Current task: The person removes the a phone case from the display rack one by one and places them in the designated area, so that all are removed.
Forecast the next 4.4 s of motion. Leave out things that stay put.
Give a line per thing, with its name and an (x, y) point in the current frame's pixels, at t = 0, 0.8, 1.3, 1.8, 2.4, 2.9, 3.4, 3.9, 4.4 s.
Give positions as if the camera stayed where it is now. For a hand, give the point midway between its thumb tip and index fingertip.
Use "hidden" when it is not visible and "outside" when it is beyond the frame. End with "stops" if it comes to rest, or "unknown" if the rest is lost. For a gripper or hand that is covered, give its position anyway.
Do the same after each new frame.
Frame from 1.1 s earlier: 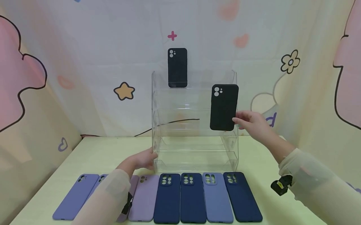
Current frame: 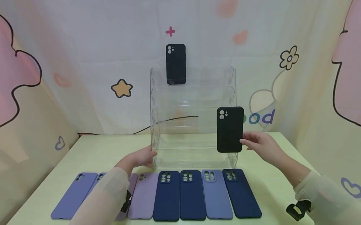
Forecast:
black phone case: (230, 129) (242, 156) (259, 179) (262, 190) (255, 186) stops
right hand: (238, 137) (256, 162) (272, 181) (273, 191) (259, 167) (234, 132) (210, 101) (195, 81) (191, 75)

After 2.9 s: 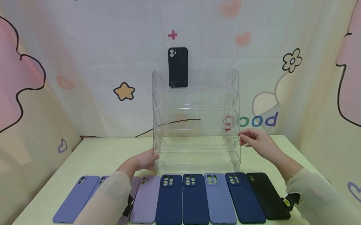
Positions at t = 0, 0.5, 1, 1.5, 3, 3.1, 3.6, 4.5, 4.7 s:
black phone case: (178, 67) (178, 67) (178, 67) (178, 67) (176, 97) (180, 98) (194, 74) (222, 128) (231, 136)
right hand: (237, 135) (213, 103) (198, 83) (193, 77) (185, 89) (188, 91) (205, 87) (232, 134) (240, 141)

